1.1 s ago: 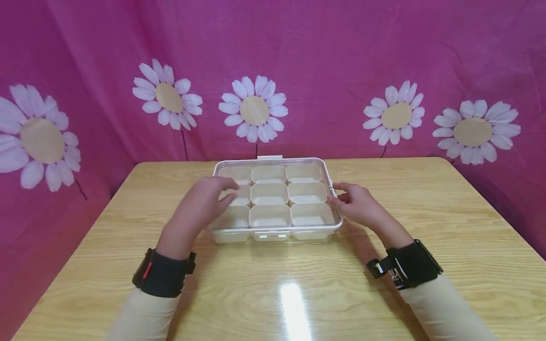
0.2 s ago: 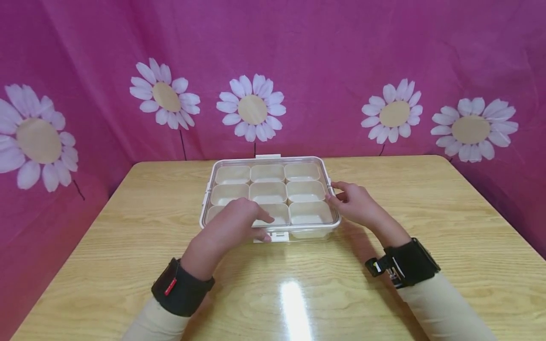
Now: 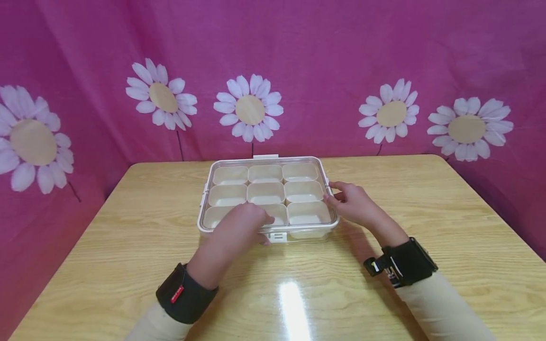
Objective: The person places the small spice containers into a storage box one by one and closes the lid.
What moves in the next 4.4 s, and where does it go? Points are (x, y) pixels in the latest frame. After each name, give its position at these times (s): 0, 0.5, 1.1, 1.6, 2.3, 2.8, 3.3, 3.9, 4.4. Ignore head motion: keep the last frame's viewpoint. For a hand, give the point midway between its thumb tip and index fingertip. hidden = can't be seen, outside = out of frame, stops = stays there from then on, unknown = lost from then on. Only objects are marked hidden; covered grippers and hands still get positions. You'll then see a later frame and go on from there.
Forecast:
white compartment storage box with clear lid: (267, 197) (267, 197) (266, 197) (268, 197) (270, 200) (272, 203) (273, 204) (279, 201) (280, 201)
right hand: (327, 190) (327, 190) (326, 190) (326, 190) (329, 197) (332, 201) (323, 186) (273, 175) (275, 172)

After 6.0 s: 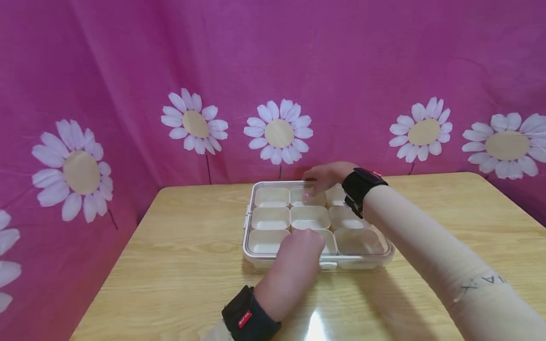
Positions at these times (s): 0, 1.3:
white compartment storage box with clear lid: (314, 223) (309, 207)
right hand: (305, 187) (333, 223)

